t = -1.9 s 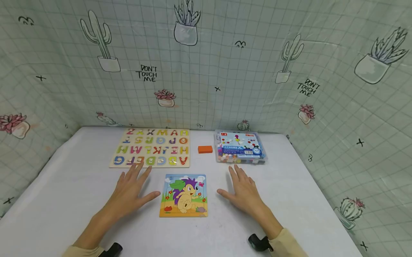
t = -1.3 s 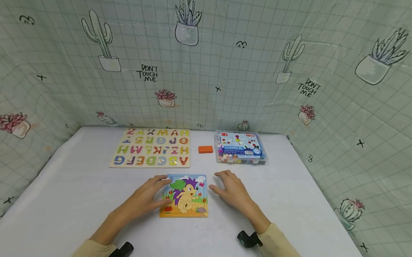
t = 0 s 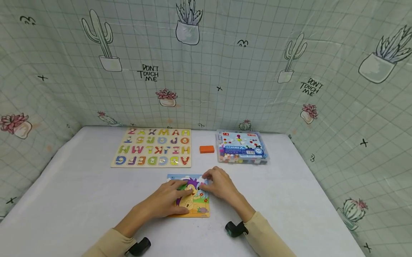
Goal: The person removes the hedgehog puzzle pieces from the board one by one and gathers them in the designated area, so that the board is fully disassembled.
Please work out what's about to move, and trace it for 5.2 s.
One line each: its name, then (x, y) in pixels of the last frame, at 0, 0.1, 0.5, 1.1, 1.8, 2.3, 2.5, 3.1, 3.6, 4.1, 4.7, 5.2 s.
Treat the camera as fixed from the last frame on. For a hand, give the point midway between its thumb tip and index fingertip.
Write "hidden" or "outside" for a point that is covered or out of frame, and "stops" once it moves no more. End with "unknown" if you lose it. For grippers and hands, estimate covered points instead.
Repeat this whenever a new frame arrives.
puzzle piece with pink butterfly: (200, 183) (200, 183) (200, 183) (200, 183) (201, 183) (200, 182) (201, 182) (201, 181) (206, 181) (218, 179) (236, 181) (245, 181)
right hand: (203, 182) (203, 182) (203, 181) (203, 179) (203, 177) (203, 176) (204, 175) (204, 174) (210, 173) (222, 172) (240, 174) (249, 174)

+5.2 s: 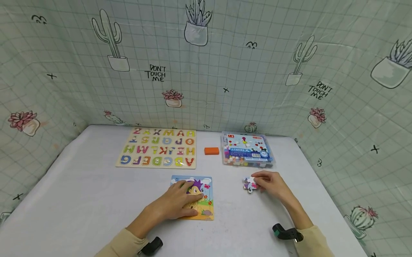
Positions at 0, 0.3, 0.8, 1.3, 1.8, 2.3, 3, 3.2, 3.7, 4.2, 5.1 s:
puzzle piece with pink butterfly: (250, 184) (258, 185) (266, 185) stops
right hand: (254, 177) (260, 177) (268, 177) (269, 178) (270, 178) (266, 176) (237, 177) (228, 178) (210, 181) (202, 182) (202, 183)

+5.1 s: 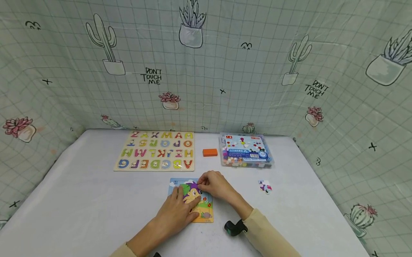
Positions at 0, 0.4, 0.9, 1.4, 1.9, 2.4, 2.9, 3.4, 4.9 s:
puzzle piece with purple spikes: (191, 186) (191, 186) (191, 186) (191, 185) (191, 185) (191, 185) (191, 183) (196, 182) (232, 182)
right hand: (200, 185) (200, 185) (200, 184) (198, 182) (198, 181) (197, 180) (197, 180) (203, 179) (238, 177)

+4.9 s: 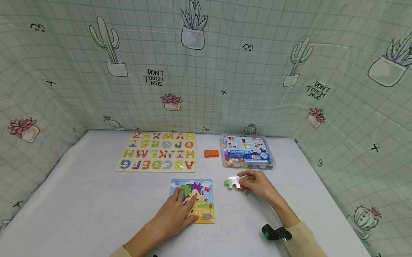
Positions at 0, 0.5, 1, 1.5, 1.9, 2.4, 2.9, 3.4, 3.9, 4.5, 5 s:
puzzle piece with purple spikes: (234, 183) (243, 184) (248, 186) (248, 186) (252, 187) stops
right hand: (240, 178) (248, 178) (252, 180) (253, 182) (256, 182) (257, 182) (251, 180) (229, 180) (204, 185) (190, 184) (189, 184)

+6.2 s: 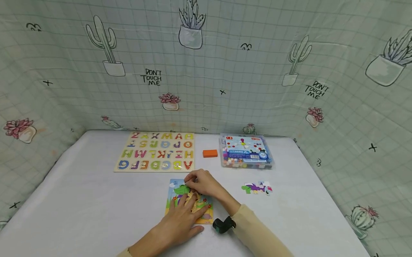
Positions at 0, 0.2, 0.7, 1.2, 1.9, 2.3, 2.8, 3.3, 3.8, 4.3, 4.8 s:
puzzle piece with sky and green leaf: (178, 187) (177, 187) (177, 186) (177, 186) (177, 186) (184, 185) (200, 181) (218, 183) (230, 186) (235, 187) (237, 188)
right hand: (188, 181) (187, 181) (186, 180) (183, 181) (184, 181) (189, 179) (205, 176) (223, 178) (234, 180) (239, 181) (240, 181)

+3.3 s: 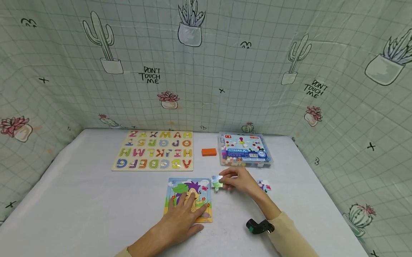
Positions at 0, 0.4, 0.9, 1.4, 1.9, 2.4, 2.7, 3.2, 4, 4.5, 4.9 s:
puzzle piece with sky and green leaf: (218, 182) (229, 185) (234, 186) stops
right hand: (222, 177) (233, 179) (238, 180) (239, 180) (241, 179) (229, 182) (216, 185) (205, 190) (200, 196) stops

